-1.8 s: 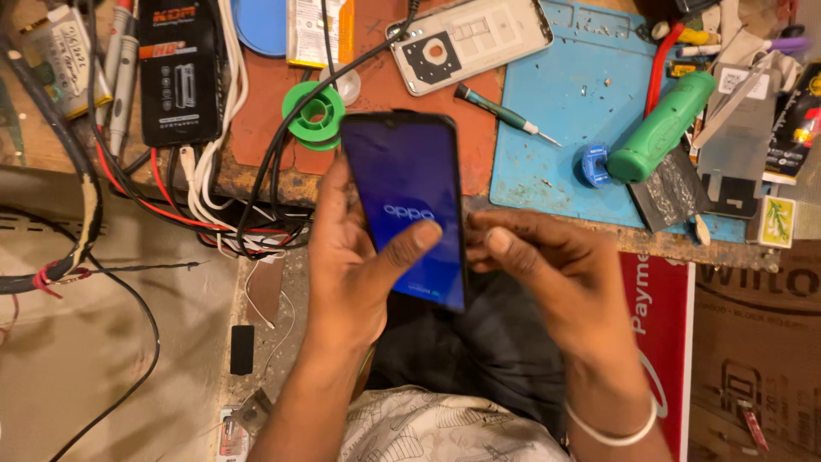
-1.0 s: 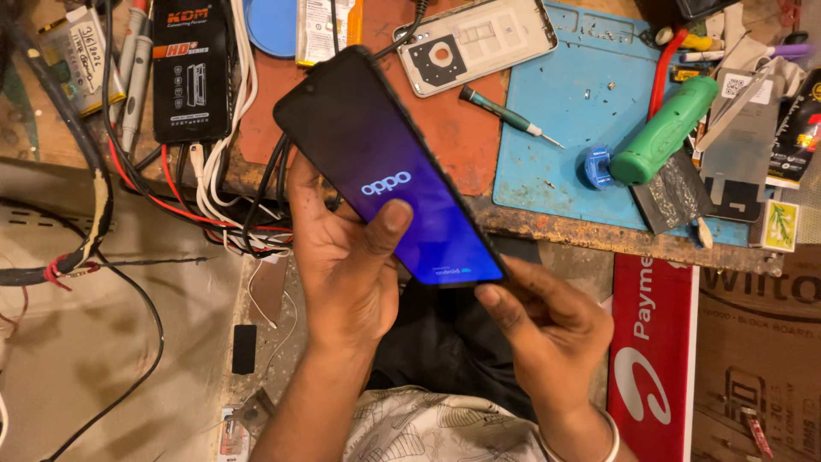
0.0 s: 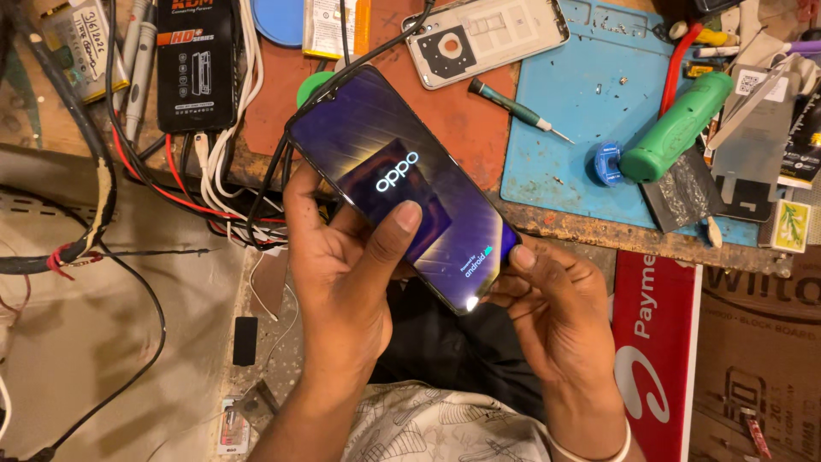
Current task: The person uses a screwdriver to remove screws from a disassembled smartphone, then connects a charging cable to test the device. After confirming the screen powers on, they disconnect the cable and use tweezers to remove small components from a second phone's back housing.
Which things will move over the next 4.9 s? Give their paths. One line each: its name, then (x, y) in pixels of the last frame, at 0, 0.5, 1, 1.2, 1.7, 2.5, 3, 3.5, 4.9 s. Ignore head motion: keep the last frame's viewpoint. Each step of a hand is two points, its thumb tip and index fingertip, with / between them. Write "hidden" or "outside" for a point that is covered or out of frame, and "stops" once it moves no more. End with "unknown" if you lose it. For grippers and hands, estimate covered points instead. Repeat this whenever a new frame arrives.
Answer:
black Oppo smartphone with open back: (404, 187) (462, 234) (486, 260) (489, 259) (137, 210) (72, 252) (139, 222) (127, 231) (243, 190)
left hand: (407, 215)/(339, 148) (448, 278)/(423, 212) (457, 302)/(435, 235) (458, 301)/(433, 229) (207, 262)/(87, 206) (103, 291)/outside (156, 259)/(43, 198) (145, 266)/(34, 208) (213, 205)/(192, 165)
right hand: (530, 254)/(506, 255) (538, 273)/(573, 200) (542, 258)/(566, 221) (546, 249)/(568, 208) (451, 266)/(446, 256) (321, 225)/(314, 213) (320, 218)/(310, 205) (317, 218)/(307, 200) (430, 297)/(433, 245)

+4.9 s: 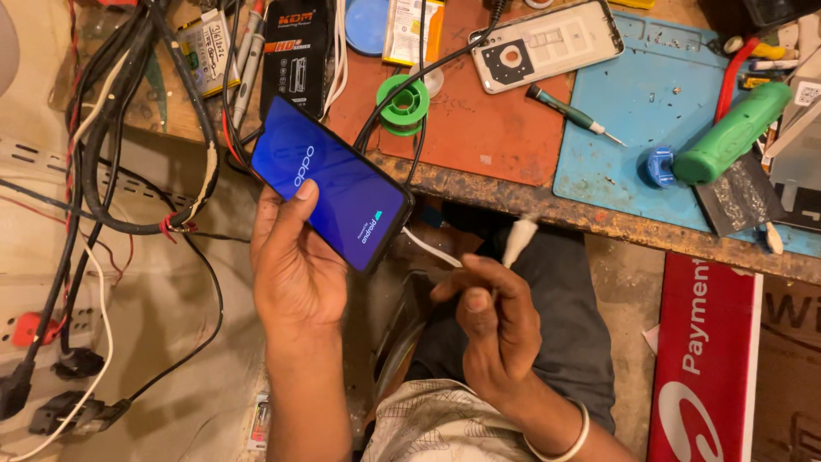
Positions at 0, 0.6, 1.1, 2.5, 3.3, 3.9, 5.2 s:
black Oppo smartphone with open back: (328, 182) (348, 182) (374, 175) (373, 160) (360, 164) (452, 185) (468, 176)
white charging cable: (494, 267) (506, 276) (501, 269) (476, 263) (475, 302) (479, 313) (486, 292)
left hand: (306, 191)/(293, 160) (326, 190)/(308, 155) (352, 182)/(328, 143) (379, 188)/(315, 145) (378, 196)/(306, 137) (455, 197)/(433, 152) (471, 180)/(452, 139)
right hand: (478, 292)/(483, 244) (490, 315)/(522, 252) (499, 287)/(489, 266) (476, 277)/(467, 261) (468, 337)/(501, 232) (530, 296)/(582, 257) (526, 294)/(580, 258)

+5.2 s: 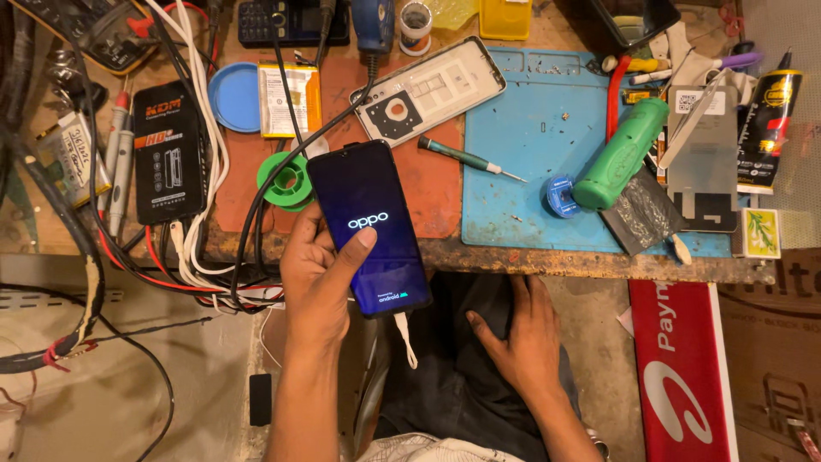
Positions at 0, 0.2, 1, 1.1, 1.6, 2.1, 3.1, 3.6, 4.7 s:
black Oppo smartphone with open back: (368, 228) (369, 226) (391, 251) (396, 254) (404, 268) (428, 238) (388, 182) (371, 170) (415, 138)
white charging cable: (409, 349) (409, 348) (417, 370) (416, 376) (416, 405) (439, 390) (386, 347) (355, 339) (392, 279)
small green precision screwdriver: (470, 159) (470, 159) (470, 159) (470, 159) (470, 159) (470, 159) (470, 159) (517, 169) (498, 140)
left hand: (369, 234)/(345, 191) (371, 233)/(347, 191) (392, 259)/(374, 219) (398, 263)/(380, 221) (406, 278)/(387, 224) (432, 303)/(408, 244) (386, 212)/(379, 167) (371, 198)/(352, 142) (409, 162)/(385, 142)
right hand: (472, 316)/(517, 270) (473, 315)/(518, 270) (444, 320)/(457, 277) (430, 308)/(437, 270) (435, 304)/(430, 283) (439, 285)/(452, 264) (424, 241)/(424, 215) (416, 123)/(421, 100) (561, 209)/(571, 193)

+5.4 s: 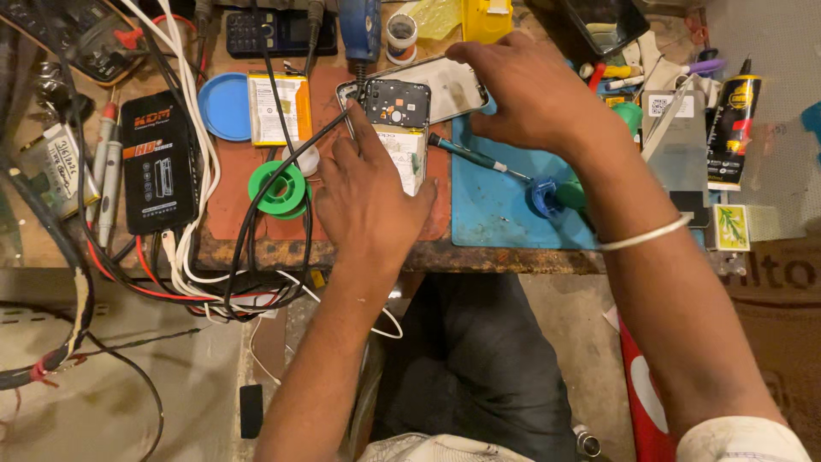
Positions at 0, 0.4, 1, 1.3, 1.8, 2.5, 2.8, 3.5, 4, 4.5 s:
black Oppo smartphone with open back: (396, 141) (392, 143) (380, 155) (379, 164) (376, 175) (369, 174) (370, 177) (357, 164) (319, 115) (356, 184)
white charging cable: (389, 321) (389, 321) (389, 321) (389, 321) (389, 321) (389, 321) (389, 321) (330, 384) (308, 401) (331, 406)
white phone back housing: (436, 91) (425, 84) (425, 94) (417, 98) (413, 98) (413, 93) (413, 93) (402, 87) (423, 82) (418, 94)
small white SIM tray: hidden hidden hidden hidden hidden (419, 102) (418, 190) stops
left hand: (429, 187)/(345, 103) (430, 191)/(344, 110) (411, 198)/(333, 128) (408, 208)/(333, 140) (401, 220)/(332, 153) (399, 219)/(324, 149) (396, 220)/(321, 152) (391, 212)/(304, 129) (369, 176)/(272, 112) (388, 231)/(317, 183)
right hand: (476, 120)/(458, 53) (462, 130)/(434, 47) (438, 86)/(434, 70) (411, 86)/(412, 78) (406, 78)/(403, 72) (428, 112)/(440, 106) (416, 93)/(425, 86) (405, 76)/(403, 72) (417, 141)/(415, 140) (448, 112)/(450, 51)

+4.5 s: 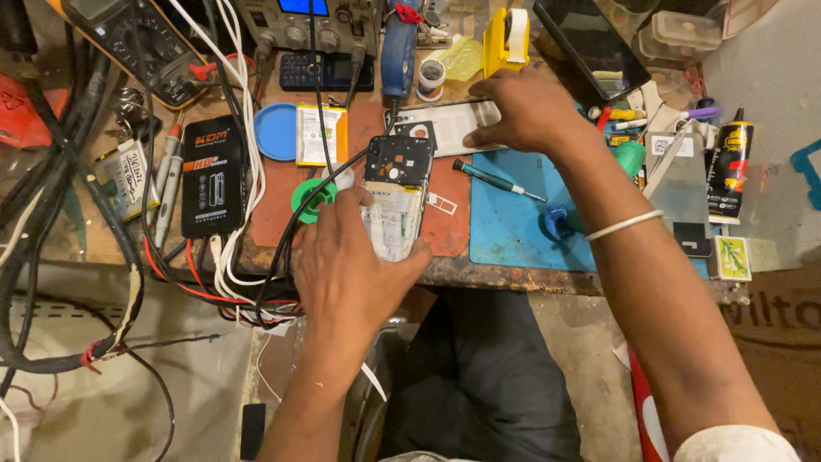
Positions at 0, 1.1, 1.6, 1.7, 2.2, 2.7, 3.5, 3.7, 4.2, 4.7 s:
black Oppo smartphone with open back: (395, 199) (419, 177) (420, 175) (415, 193) stops
white charging cable: (373, 382) (385, 295) stops
white phone back housing: (446, 128) (523, 127) (584, 198) (536, 266) (439, 329) (448, 324) (475, 341) (475, 344) (464, 338) (458, 358)
left hand: (419, 242)/(362, 196) (442, 221)/(393, 178) (435, 210)/(392, 166) (424, 218)/(391, 183) (370, 315)/(446, 283) (380, 313)/(448, 274) (429, 368)/(473, 305) (437, 371)/(467, 311) (407, 349)/(465, 306) (454, 358)/(462, 328)
right hand: (472, 145)/(476, 94) (561, 131)/(566, 104) (628, 258)/(636, 238) (583, 306)/(584, 285) (523, 337)/(536, 309) (533, 260)/(573, 218) (532, 260)/(584, 227) (529, 258)/(584, 225) (525, 260)/(579, 227) (532, 270)/(613, 232)

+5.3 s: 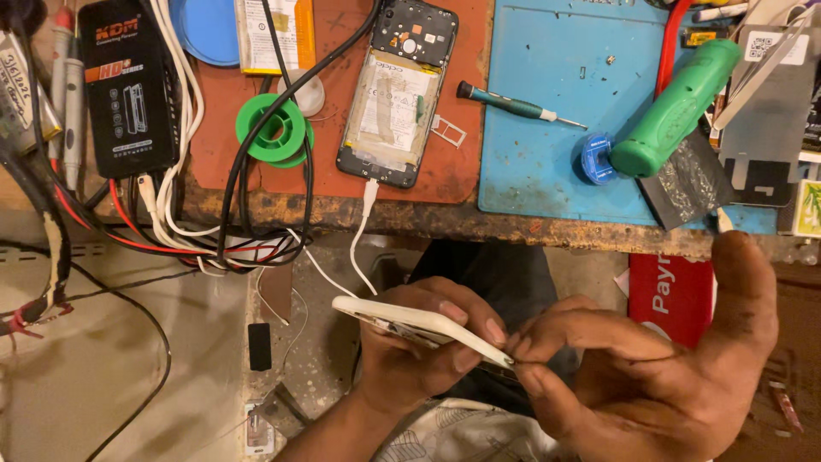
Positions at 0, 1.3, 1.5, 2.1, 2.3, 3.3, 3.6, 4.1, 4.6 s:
white phone back housing: (426, 330) (422, 348) (425, 346) (435, 320) (416, 290) (419, 289) (462, 293) (461, 319) (468, 342)
curved metal tweezers: (759, 74) (759, 74) (759, 74) (759, 74) (759, 74) (759, 74) (727, 125) (663, 224) (582, 350)
left hand: (471, 356)/(454, 314) (476, 363)/(453, 328) (478, 361)/(456, 325) (464, 327)/(455, 281) (378, 287)/(403, 223) (325, 264)/(418, 207) (383, 286)/(447, 205) (406, 330)/(408, 186) (441, 374)/(436, 208)
right hand: (528, 353)/(752, 237) (523, 384)/(549, 362) (527, 379)/(553, 353) (551, 328)/(595, 306) (535, 203)/(687, 154) (776, 126)/(793, 111) (760, 61)/(812, 19) outside (538, 335)/(562, 306)

